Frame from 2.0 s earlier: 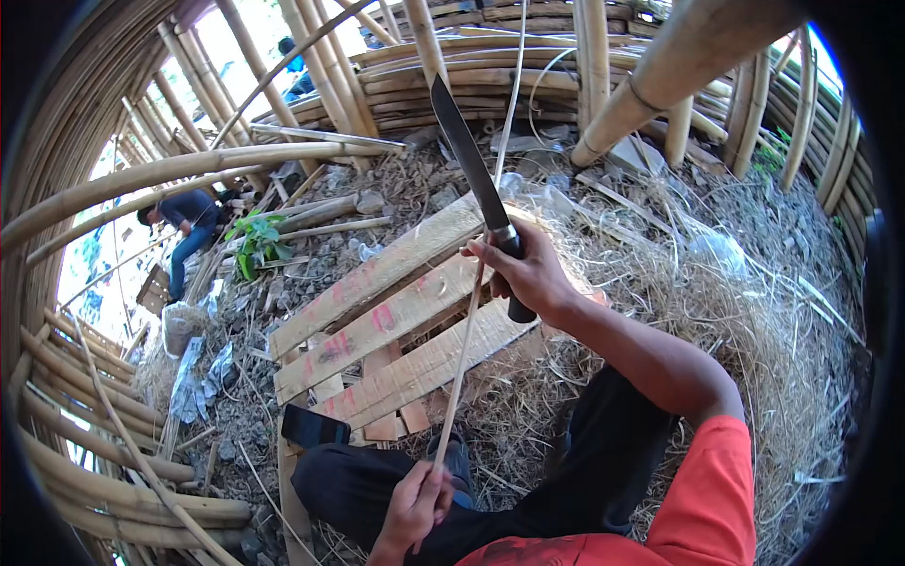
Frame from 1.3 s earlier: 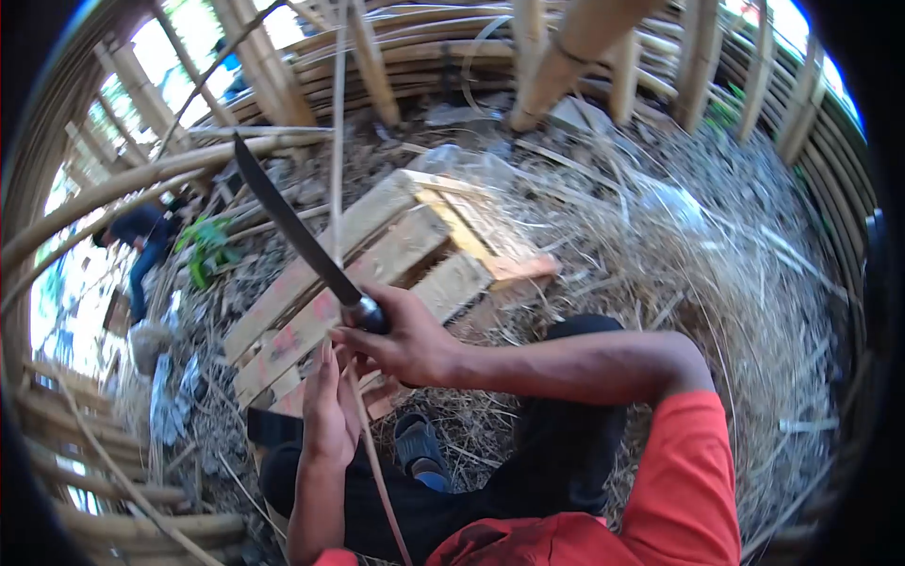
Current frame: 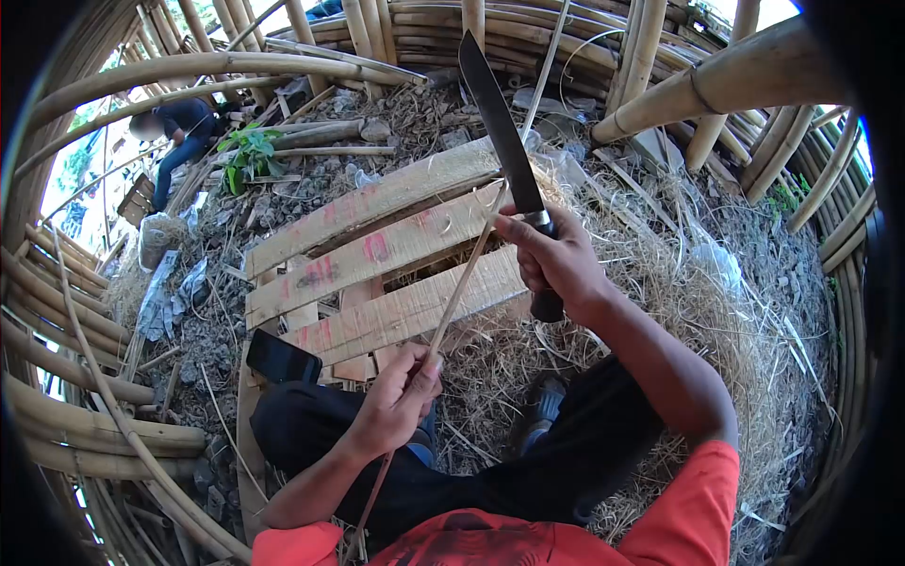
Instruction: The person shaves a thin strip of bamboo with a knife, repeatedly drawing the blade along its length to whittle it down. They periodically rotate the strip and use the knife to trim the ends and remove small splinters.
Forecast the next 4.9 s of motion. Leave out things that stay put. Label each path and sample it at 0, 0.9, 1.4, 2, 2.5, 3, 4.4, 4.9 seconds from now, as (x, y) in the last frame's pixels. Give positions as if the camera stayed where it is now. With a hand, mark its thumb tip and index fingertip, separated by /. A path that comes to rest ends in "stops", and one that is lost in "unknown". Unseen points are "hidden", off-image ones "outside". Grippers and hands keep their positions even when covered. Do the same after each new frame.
long knife with black handle: (519, 173) (409, 333) (432, 307) (465, 233) (436, 316) (463, 243) (471, 277) (478, 282)
thin bamboo strip: (464, 280) (437, 287) (420, 275) (406, 285) (452, 293) (439, 300) (492, 292) (495, 306)
left hand: (433, 364)/(440, 373) (426, 347)/(433, 343) (408, 336)/(410, 324) (400, 333)/(400, 311) (414, 356)/(417, 334) (415, 362)/(420, 347) (464, 384)/(465, 366) (475, 394)/(478, 371)
right hand: (500, 225)/(505, 224) (468, 334)/(483, 319) (499, 291)/(508, 275) (538, 232)/(542, 222) (505, 299)/(514, 296) (540, 221)/(549, 221) (544, 284)/(552, 279) (552, 275)/(555, 267)

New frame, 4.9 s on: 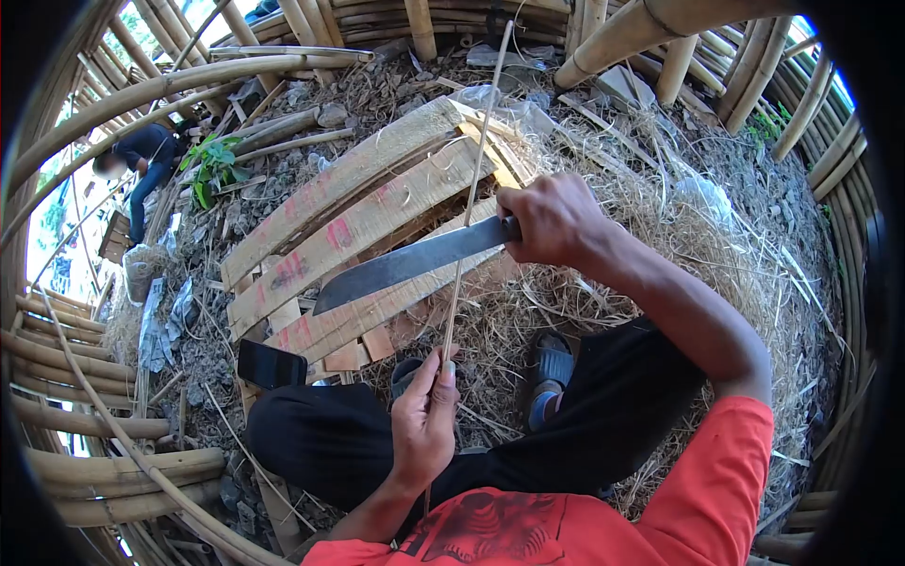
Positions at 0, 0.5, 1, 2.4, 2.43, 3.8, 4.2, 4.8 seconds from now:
long knife with black handle: (438, 252) (551, 123) (427, 270) (618, 90) (618, 90) (531, 115) (428, 135) (454, 108)
thin bamboo strip: (458, 276) (422, 266) (434, 264) (464, 265) (458, 266) (418, 264) (423, 272) (401, 221)
left hand: (450, 374)/(453, 348) (404, 380)/(418, 356) (420, 386)/(424, 358) (438, 414)/(446, 391) (430, 405)/(441, 383) (403, 375)/(416, 355) (391, 362)/(414, 351) (372, 285)/(371, 250)
right hand: (519, 231)/(521, 222) (590, 152)/(599, 157) (500, 259)/(511, 252) (616, 105)/(627, 107) (616, 104)/(628, 108) (528, 139)/(544, 156) (461, 186)/(486, 169) (496, 125)/(493, 162)

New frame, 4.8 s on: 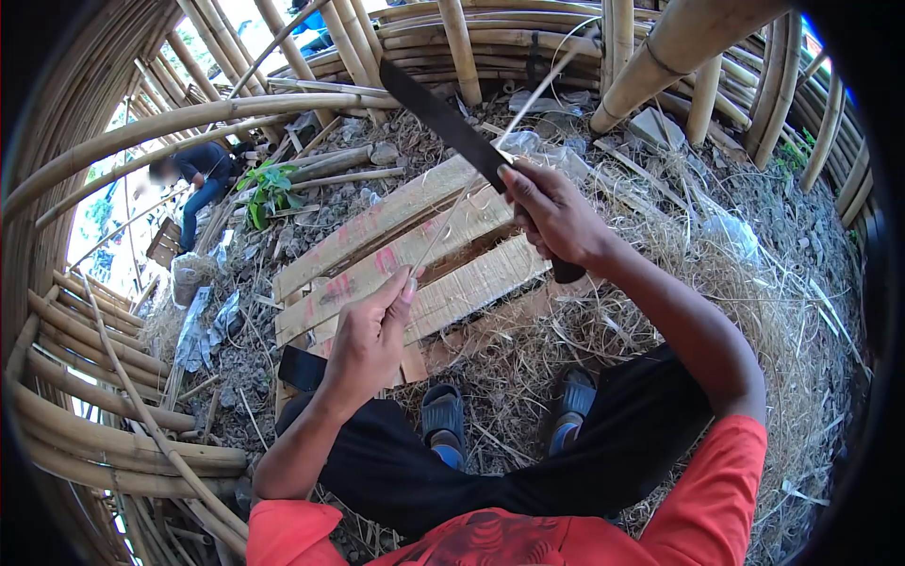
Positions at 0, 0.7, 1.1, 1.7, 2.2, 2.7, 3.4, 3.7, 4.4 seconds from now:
long knife with black handle: (478, 156) (462, 177) (454, 191) (480, 176) (523, 130) (449, 202) (511, 138) (496, 163) (498, 144)
thin bamboo strip: (436, 243) (417, 255) (418, 267) (424, 261) (427, 251) (427, 264) (456, 251) (449, 249) (428, 256)
left hand: (409, 290)/(411, 265) (405, 287)/(408, 269) (412, 293)/(416, 272) (400, 315)/(408, 314) (394, 322)/(401, 320) (406, 314)/(410, 316) (402, 341)/(408, 362) (400, 341)/(402, 364) (395, 336)/(402, 362)
right hand: (509, 169)/(510, 199) (489, 190)/(495, 214) (480, 204)/(491, 231) (502, 187)/(511, 216) (541, 137)/(541, 169) (476, 211)/(486, 240) (537, 153)/(531, 183) (516, 175)/(519, 204) (520, 154)/(520, 183)

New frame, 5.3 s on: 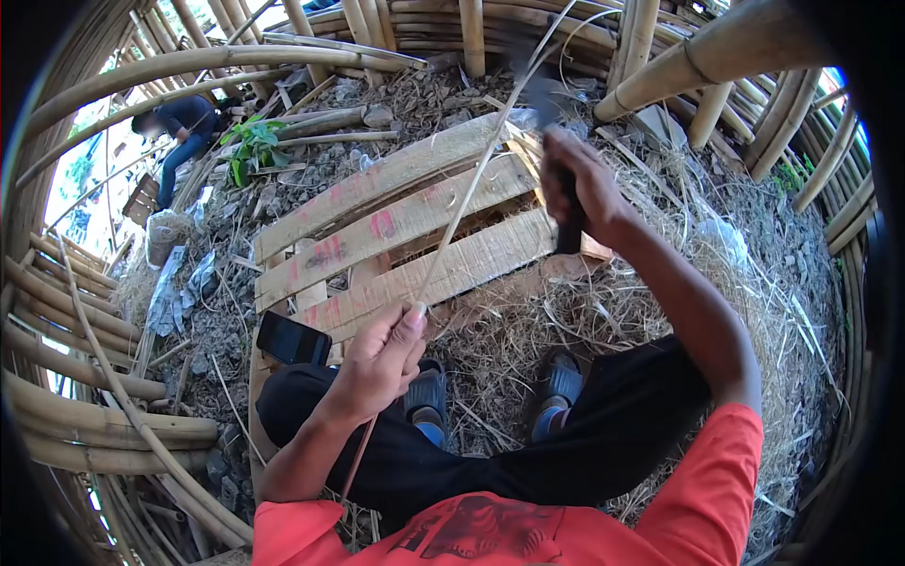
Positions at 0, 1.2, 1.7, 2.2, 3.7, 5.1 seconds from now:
long knife with black handle: (549, 125) (470, 185) (562, 106) (539, 123) (417, 221) (442, 195)
thin bamboo strip: (447, 238) (453, 253) (471, 238) (445, 233) (416, 250) (416, 234)
left hand: (415, 313)/(419, 342) (420, 327)/(423, 353) (411, 338)/(415, 360) (404, 326)/(405, 363) (392, 321)/(403, 346) (359, 316)/(384, 294)
right hand: (555, 131)/(547, 162) (495, 197)/(507, 231) (568, 110)/(563, 136) (545, 131)/(542, 161) (457, 229)/(469, 258) (474, 202)/(487, 236)

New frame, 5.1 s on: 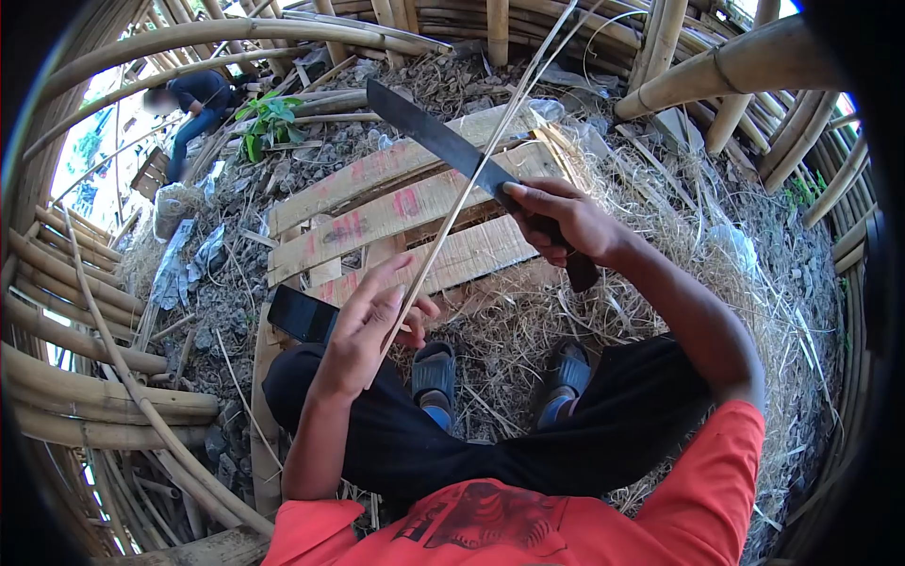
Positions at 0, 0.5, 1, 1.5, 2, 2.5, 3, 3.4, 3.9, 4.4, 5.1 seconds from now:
long knife with black handle: (484, 173) (425, 135) (420, 104) (438, 101) (463, 35) outside outside (537, 33) (584, 205) (688, 183) (613, 151)
thin bamboo strip: (455, 209) (366, 130) (368, 86) (403, 67) (443, 30) (379, 17) outside outside (166, 16) outside (445, 65)
left hand: (392, 289)/(416, 269) (427, 140)/(406, 88) (445, 118)/(447, 96) (484, 103)/(478, 91) (497, 134)/(491, 128) (481, 64)/(466, 65) outside unknown
right hand: (516, 182)/(525, 217) (433, 164)/(440, 185) (407, 152)/(413, 144) (414, 144)/(420, 139) (412, 76)/(420, 82) unknown

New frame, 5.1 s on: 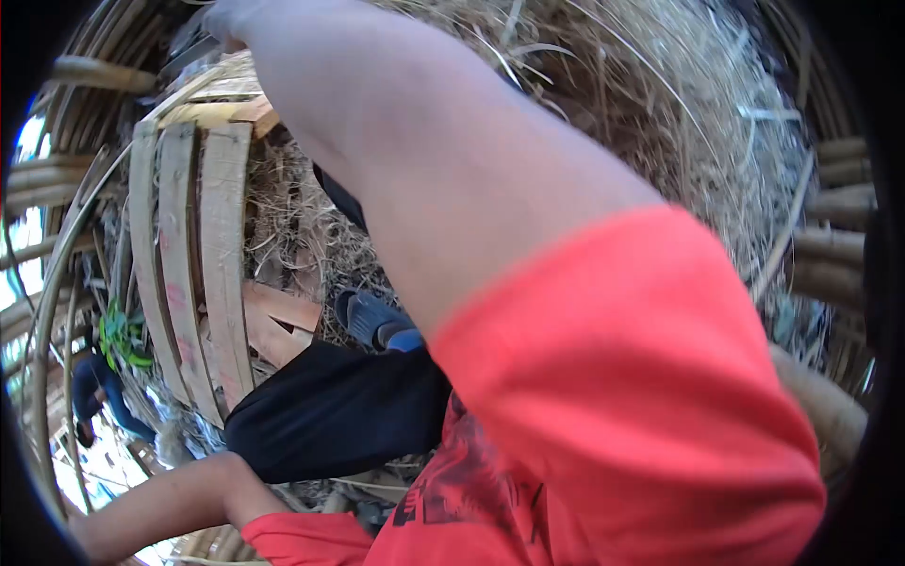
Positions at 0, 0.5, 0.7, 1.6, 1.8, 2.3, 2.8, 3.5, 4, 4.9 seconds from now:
long knife with black handle: (195, 51) (142, 88) (122, 105) (55, 274) (54, 286) (69, 267) (78, 274) (169, 368) (97, 185) (129, 38)
thin bamboo strip: (50, 269) hidden hidden (46, 287) (36, 288) (73, 269) (69, 344) (69, 299) (81, 255) (150, 184)
right hand: (228, 34)/(217, 27) (164, 95)/(152, 99) (148, 110)/(135, 87) (72, 303)/(90, 275) (64, 318)/(84, 299) (79, 293)/(96, 276) (98, 290)/(79, 264) (151, 306)/(134, 305) (120, 141)/(124, 136) (123, 62)/(150, 62)

